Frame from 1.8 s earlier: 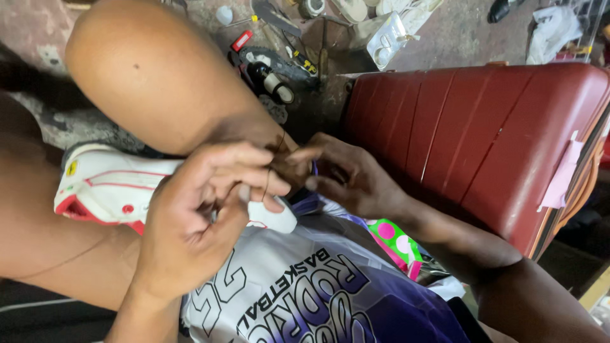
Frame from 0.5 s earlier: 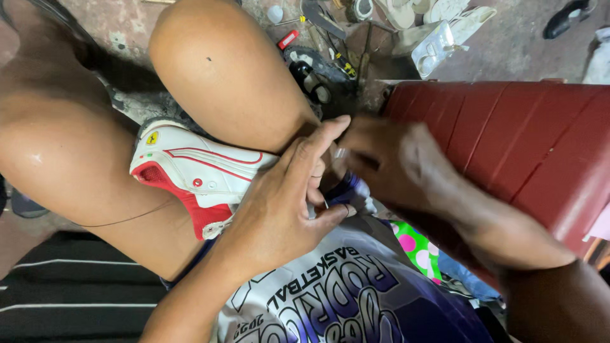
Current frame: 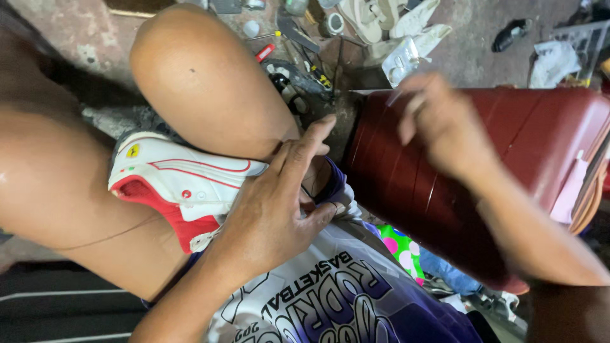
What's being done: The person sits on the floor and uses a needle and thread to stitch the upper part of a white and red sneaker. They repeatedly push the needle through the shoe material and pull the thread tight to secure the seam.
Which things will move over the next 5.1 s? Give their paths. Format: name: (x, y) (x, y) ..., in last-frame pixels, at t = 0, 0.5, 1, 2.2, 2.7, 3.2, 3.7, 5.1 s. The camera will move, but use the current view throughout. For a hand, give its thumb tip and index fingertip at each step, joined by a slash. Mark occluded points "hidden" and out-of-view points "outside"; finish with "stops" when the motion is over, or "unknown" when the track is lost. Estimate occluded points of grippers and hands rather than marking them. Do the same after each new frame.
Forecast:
white and red sneaker: (198, 186) (209, 174) (223, 188) (227, 183) (218, 187) (222, 190) (202, 198) (220, 209)
brass-handled stitching awl: hidden hidden (333, 193) (332, 190) (324, 192) (334, 191) (356, 201) hidden
thin black thread: (110, 235) (109, 220) (80, 241) (80, 242) (74, 244) (112, 238) (70, 251) (294, 194)
left hand: (332, 212)/(325, 113) (298, 207)/(307, 162) (201, 218)/(197, 194) (194, 210)/(175, 197) (202, 222)/(203, 195) (227, 234)/(223, 210) (205, 228)/(201, 209) (210, 250)/(193, 212)
right hand: (428, 102)/(414, 91) (363, 187)/(342, 169) (303, 222)/(302, 178) (305, 218)/(303, 181) (301, 222)/(296, 185) (310, 221)/(307, 183) (338, 235)/(316, 172) (310, 177)/(320, 192)

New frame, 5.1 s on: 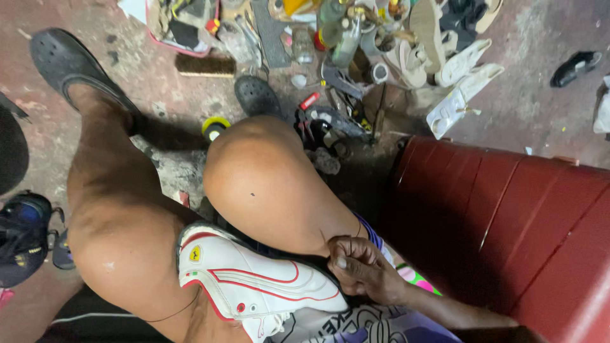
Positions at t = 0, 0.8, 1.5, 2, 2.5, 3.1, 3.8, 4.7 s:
white and red sneaker: (255, 281) (253, 295) (274, 307) (259, 286) (251, 269) (232, 262) (232, 257) (254, 279)
brass-handled stitching awl: hidden outside outside outside (329, 311) (315, 282) hidden hidden
thin black thread: (324, 238) (354, 226) (359, 216) stops
left hand: (247, 314)/(232, 277) outside/(283, 315) outside/(274, 284) outside/(278, 290) (306, 316)/(295, 286) (311, 296)/(301, 283) (314, 291)/(302, 282) (264, 342)/(253, 301)
right hand: (340, 256)/(350, 267) (401, 319)/(373, 335) outside (359, 340)/outside (348, 302)/(331, 299) (338, 282)/(322, 277) (327, 284)/(322, 279) (353, 277)/(343, 270)

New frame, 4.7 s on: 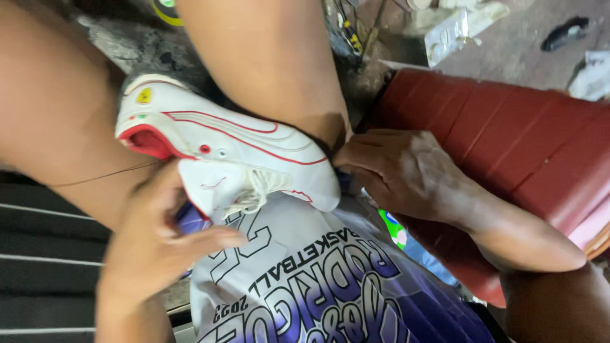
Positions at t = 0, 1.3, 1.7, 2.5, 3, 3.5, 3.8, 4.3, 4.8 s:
white and red sneaker: (229, 152) (226, 148) (226, 154) (216, 154) (215, 157) (218, 153) (216, 158) (213, 159) (231, 138)
brass-handled stitching awl: hidden (359, 162) (351, 161) (323, 162) (314, 167) (321, 169) hidden hidden hidden
thin black thread: (105, 175) (118, 212) (93, 214) (89, 210) (88, 214) (85, 209) (87, 211) (82, 214) (131, 190)
left hand: (233, 228)/(223, 181) (232, 167)/(227, 164) (232, 183)/(229, 158) (234, 192)/(231, 185) (243, 190)/(242, 175) (248, 189)/(249, 167) (238, 189)/(243, 161) (216, 196)/(219, 177) (291, 216)/(281, 184)
right hand: (350, 169)/(340, 159) (282, 238)/(260, 231) (349, 171)/(335, 155) (354, 190)/(331, 165) (339, 198)/(323, 171) (338, 186)/(331, 166) (333, 187)/(327, 174) (342, 171)/(375, 156) (346, 198)/(384, 178)

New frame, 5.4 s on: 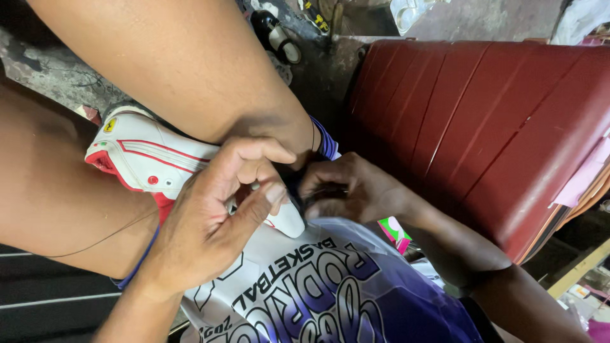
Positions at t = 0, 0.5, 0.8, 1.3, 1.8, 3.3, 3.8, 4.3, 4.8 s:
white and red sneaker: (176, 167) (172, 168) (178, 175) (173, 178) (166, 182) (167, 203) (152, 203) (172, 204) (167, 184)
thin black thread: (105, 237) (317, 189) (325, 206) (105, 240) (92, 249) (72, 246) (52, 266) (80, 242) (73, 244)
left hand: (279, 191)/(287, 161) (306, 207)/(298, 141) (315, 225)/(314, 150) (321, 215)/(299, 112) (321, 211)/(296, 102) (193, 230)/(183, 211) (59, 247)/(44, 294) (10, 272)/(13, 270) (180, 222)/(155, 202)
right hand: (307, 218)/(305, 192) (347, 184)/(349, 187) (350, 208)/(358, 209) (412, 65)/(409, 69) (378, 126)/(361, 109) (286, 208)/(264, 171) (277, 207)/(257, 169) (288, 205)/(269, 164) (284, 199)/(265, 158)

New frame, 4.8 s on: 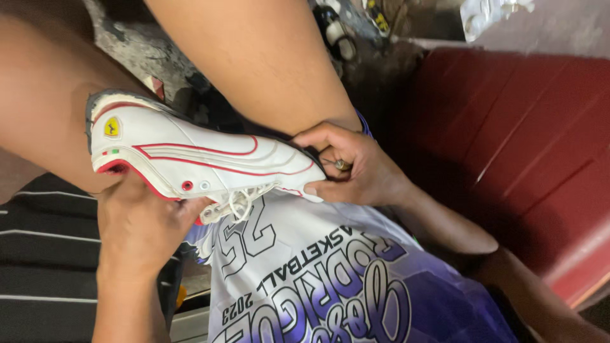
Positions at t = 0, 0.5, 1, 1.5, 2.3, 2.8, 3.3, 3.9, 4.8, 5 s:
white and red sneaker: (200, 160) (198, 163) (212, 168) (227, 176) (250, 156) (236, 164) (214, 172) (192, 176) (209, 189) (227, 176)
brass-handled stitching awl: (338, 164) (337, 167) (343, 165) hidden hidden hidden (345, 175) hidden hidden hidden
thin black thread: (116, 202) (110, 202) (104, 201) (123, 208) (137, 208) (137, 198) (122, 199) (97, 190) (345, 132) (355, 124)
left hand: (207, 198)/(187, 175) (196, 188)/(193, 167) (195, 188)/(189, 180) (233, 222)/(189, 184) (197, 212)/(172, 210) (219, 202)/(214, 194) (228, 201)/(218, 175) (219, 202)/(200, 175) (224, 226)/(207, 189) (231, 262)/(221, 225)
right hand: (309, 192)/(295, 148) (306, 196)/(292, 147) (316, 192)/(302, 151) (328, 191)/(313, 146) (332, 185)/(321, 142) (331, 188)/(317, 144) (325, 203)/(307, 143) (332, 188)/(328, 170) (308, 170)/(331, 180) (336, 158)/(346, 172)

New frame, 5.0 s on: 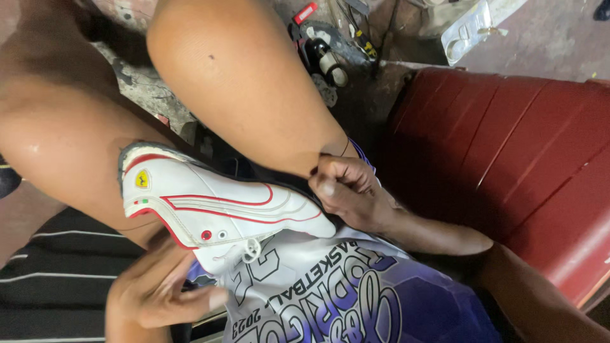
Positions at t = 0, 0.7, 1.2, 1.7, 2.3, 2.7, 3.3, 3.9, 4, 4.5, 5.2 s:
white and red sneaker: (224, 210) (231, 228) (241, 204) (231, 196) (233, 190) (221, 179) (203, 193) (214, 183) (214, 178) (233, 184) (203, 191)
brass-handled stitching awl: hidden (410, 167) (275, 284) (290, 259) (291, 231) (292, 204) hidden hidden hidden hidden hidden
thin black thread: (343, 150) (340, 178) (341, 156) (341, 156) (341, 156) (341, 156) (341, 156) (341, 156) (341, 156) (341, 156) (154, 239)
left hand: (231, 290)/(220, 258) (267, 249)/(241, 204) (274, 246)/(249, 211) (278, 261)/(259, 228) (271, 248)/(256, 211) (280, 225)/(266, 201) (288, 235)/(289, 221) (293, 223)/(292, 198) (293, 222)/(288, 202) (206, 246)/(198, 218) (209, 246)/(197, 246)
right hand: (323, 187)/(335, 199) (383, 157)/(359, 138) (310, 274)/(284, 277) (327, 254)/(298, 251) (320, 229)/(295, 221) (330, 207)/(300, 195) (323, 208)/(296, 195) (307, 203)/(297, 194) (312, 197)/(303, 192) (343, 189)/(333, 184) (263, 246)/(252, 238)

